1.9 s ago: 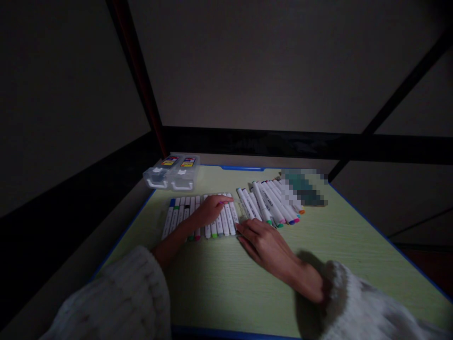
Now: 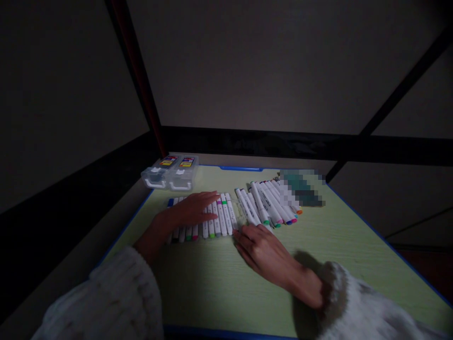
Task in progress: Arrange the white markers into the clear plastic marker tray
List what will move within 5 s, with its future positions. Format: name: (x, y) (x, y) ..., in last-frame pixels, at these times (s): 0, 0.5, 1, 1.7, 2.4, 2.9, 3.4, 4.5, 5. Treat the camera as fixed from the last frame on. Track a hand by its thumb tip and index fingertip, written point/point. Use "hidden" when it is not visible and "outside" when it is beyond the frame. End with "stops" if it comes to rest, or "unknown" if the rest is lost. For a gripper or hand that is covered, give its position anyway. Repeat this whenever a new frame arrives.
clear plastic marker tray: (200, 218) (200, 218) (204, 220) (208, 224) (206, 224) (206, 226) (210, 231) (212, 250) (213, 251)
white marker with blue ends: (169, 206) (169, 206) (171, 210) (171, 214) (163, 236) stops
left hand: (217, 216)/(222, 197) (213, 229)/(213, 196) (217, 231)/(215, 197) (221, 233)/(217, 199) (192, 198)/(193, 204) (179, 201)/(177, 208) (185, 203)/(184, 209) (193, 217)/(188, 217) (194, 217)/(188, 217)
right hand: (239, 243)/(233, 239) (240, 242)/(235, 241) (241, 240)/(241, 243) (241, 238)/(247, 245) (240, 237)/(244, 243) (239, 238)/(244, 243) (245, 254)/(247, 261) (269, 235)/(281, 241) (258, 219)/(269, 224)

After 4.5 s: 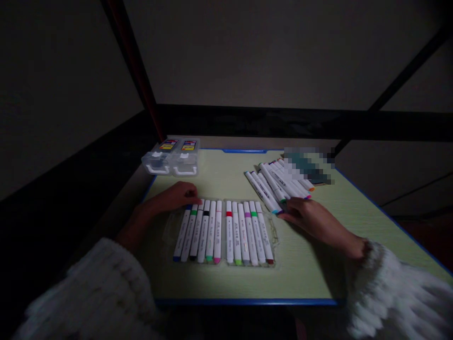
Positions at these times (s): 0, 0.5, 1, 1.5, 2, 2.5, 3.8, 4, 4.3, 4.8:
clear plastic marker tray: (224, 232) (225, 233) (225, 233) (236, 236) (246, 229) (250, 226) stops
white marker with blue ends: (182, 232) (182, 232) (182, 232) (195, 233) (206, 231) (213, 230) stops
pile of loose white markers: (278, 184) (274, 177) stops
left hand: (201, 201)/(195, 202) (202, 202)/(195, 203) (203, 206)/(196, 204) (214, 205)/(205, 204) (219, 202)/(211, 201) (217, 197)/(214, 201) (209, 199)/(211, 201) stops
right hand: (279, 214)/(291, 218) (267, 200)/(278, 203) (296, 199)/(314, 207) (287, 222)/(305, 232) (291, 211)/(305, 222) (291, 204)/(303, 213) (278, 203)/(279, 208) stops

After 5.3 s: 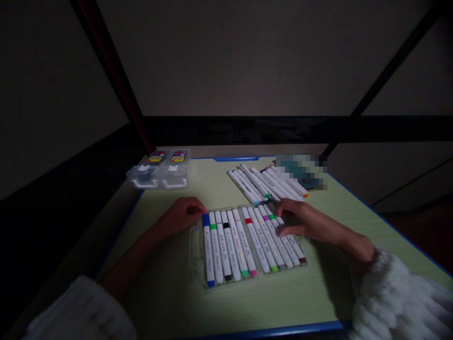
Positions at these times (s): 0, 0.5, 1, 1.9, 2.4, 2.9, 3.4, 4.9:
white marker with blue ends: (209, 249) (209, 249) (209, 249) (209, 249) (209, 249) (209, 251) (209, 252) (229, 237)
left hand: (201, 214)/(205, 216) (202, 215)/(205, 216) (202, 215)/(206, 216) (201, 215)/(205, 214) (203, 210)/(205, 213) (209, 216)/(206, 214) (209, 216)/(205, 214) (218, 203)/(213, 203)

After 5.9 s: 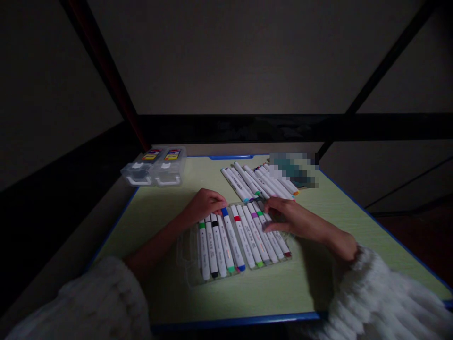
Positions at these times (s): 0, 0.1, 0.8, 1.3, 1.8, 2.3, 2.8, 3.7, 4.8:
left hand: (226, 205)/(227, 208) (227, 205)/(228, 208) (220, 204)/(221, 207) (206, 208)/(205, 209) stops
right hand: (262, 230)/(267, 217) (262, 230)/(267, 217) (263, 230)/(268, 218) (247, 192)/(249, 198) (243, 205)/(236, 207) stops

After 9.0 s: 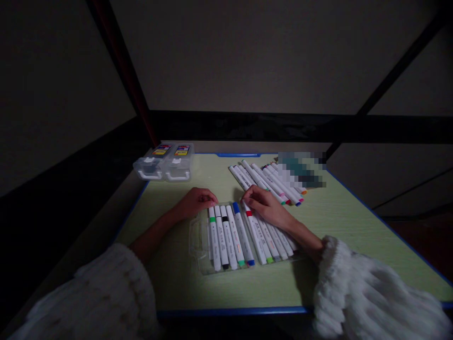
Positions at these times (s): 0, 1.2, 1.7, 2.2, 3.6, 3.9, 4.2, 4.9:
white marker with red band: (255, 231) (254, 223) (244, 229) (232, 231) (210, 230) (210, 234) (210, 237) (210, 240)
left hand: (216, 204)/(217, 206) (218, 196)/(217, 199) (231, 204)/(224, 204) (237, 214)/(229, 212) (216, 210)/(212, 197) (216, 215)/(212, 201) (214, 217)/(211, 203) (212, 222)/(207, 208)
right hand: (246, 200)/(247, 203) (253, 188)/(257, 191) (250, 192)/(255, 196) (248, 195)/(251, 198) (244, 203)/(246, 204) stops

